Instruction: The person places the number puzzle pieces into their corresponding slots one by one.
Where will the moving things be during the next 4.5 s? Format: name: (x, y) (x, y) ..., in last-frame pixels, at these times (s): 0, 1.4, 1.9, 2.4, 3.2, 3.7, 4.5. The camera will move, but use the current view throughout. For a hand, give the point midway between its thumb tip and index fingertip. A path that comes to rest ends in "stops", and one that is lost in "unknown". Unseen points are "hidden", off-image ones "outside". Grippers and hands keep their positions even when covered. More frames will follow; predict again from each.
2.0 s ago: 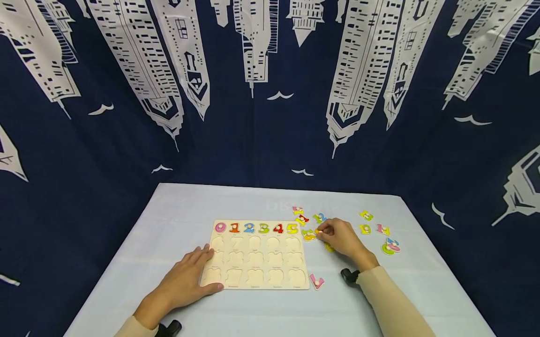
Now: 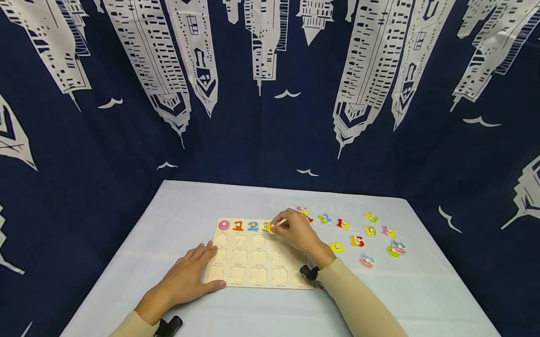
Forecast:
orange number 6 puzzle piece: (272, 227) (220, 240) stops
pink number 7 puzzle piece: (321, 281) (321, 281) hidden hidden (318, 277) (319, 269) (276, 249)
right hand: (277, 228) (229, 239) (264, 249) (311, 277) (325, 279) (326, 270) (284, 248)

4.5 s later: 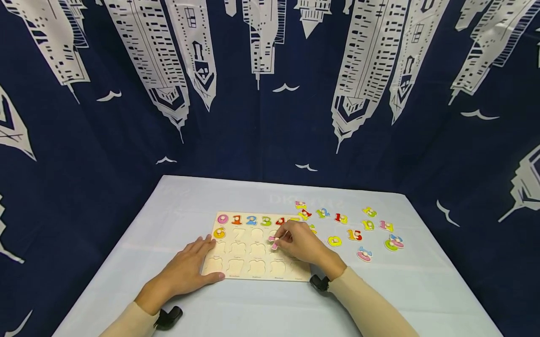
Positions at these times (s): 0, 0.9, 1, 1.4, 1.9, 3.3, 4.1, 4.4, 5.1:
pink number 7 puzzle piece: (274, 242) (240, 232) stops
yellow number 8 puzzle piece: (335, 241) (335, 241) (335, 241) (335, 241) (335, 241) (327, 239) (274, 235) (261, 236) (257, 235)
right hand: (282, 242) (248, 229) (247, 230) (247, 232) (280, 229) (332, 238) (280, 233) (266, 234) (263, 233)

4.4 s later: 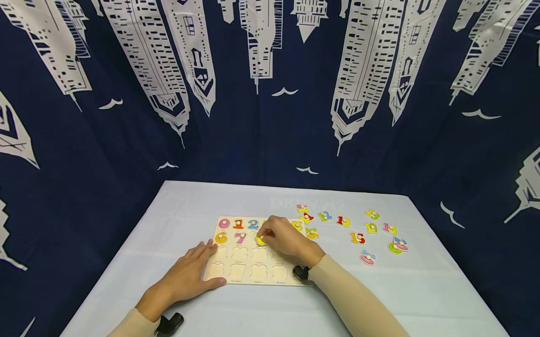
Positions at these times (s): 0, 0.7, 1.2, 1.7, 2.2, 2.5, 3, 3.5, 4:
right hand: (267, 237) (264, 237) (265, 238) (268, 240) (293, 242) (308, 244) (337, 246) (392, 247) (403, 249)

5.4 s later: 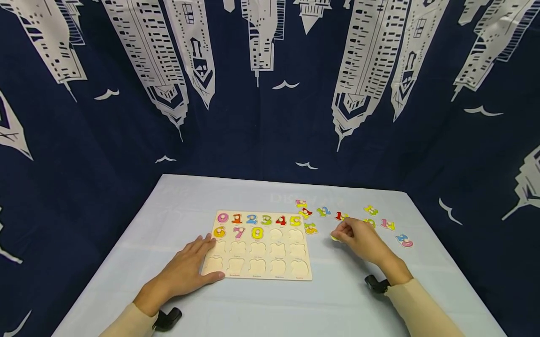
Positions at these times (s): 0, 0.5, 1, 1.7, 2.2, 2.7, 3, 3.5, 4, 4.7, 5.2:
green number 9 puzzle piece: (336, 237) (283, 237) (281, 237) (275, 234) stops
blue and pink number 10 puzzle piece: (366, 253) (366, 253) (366, 253) (366, 253) (366, 253) (366, 253) (366, 253) (365, 252) (363, 251) (340, 246) (306, 238)
right hand: (340, 236) (290, 235) (287, 236) (280, 235) (281, 236) (284, 235) (304, 236) (365, 249) (371, 254) (347, 246) (314, 239)

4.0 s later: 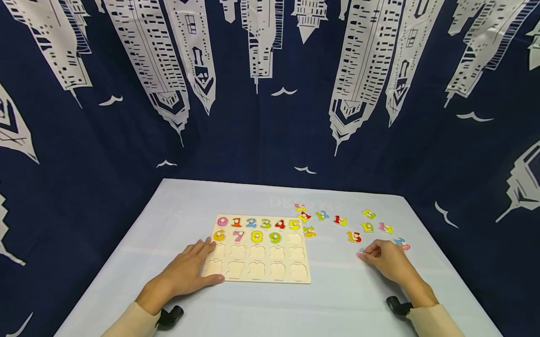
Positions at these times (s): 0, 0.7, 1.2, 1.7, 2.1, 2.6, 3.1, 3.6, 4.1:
blue and pink number 10 puzzle piece: (361, 254) (338, 248) (305, 241) (293, 239) stops
yellow and red number 11 puzzle piece: (304, 216) (304, 216) (304, 216) (304, 216) (304, 216) (304, 216) (303, 217) (303, 216) (286, 223)
right hand: (368, 256) (345, 248) (312, 242) (300, 239) (301, 240) (306, 220) (307, 216) (306, 215) (293, 221)

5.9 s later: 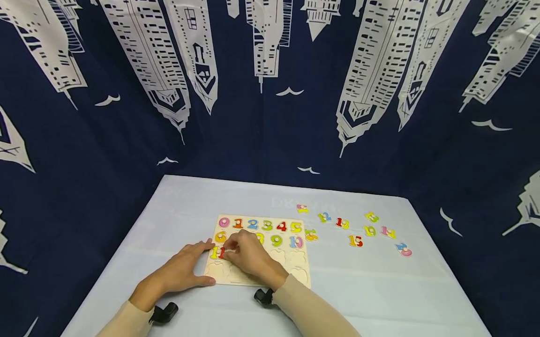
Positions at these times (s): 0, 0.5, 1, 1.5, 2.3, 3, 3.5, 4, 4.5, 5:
green and blue number 12 puzzle piece: (324, 217) (324, 217) (324, 217) (323, 217) (302, 224) (252, 247) (238, 253) stops
right hand: (232, 252) (283, 232) (327, 213) (329, 216) (309, 224) (259, 247) (245, 254) (244, 255) (273, 248) (324, 232)

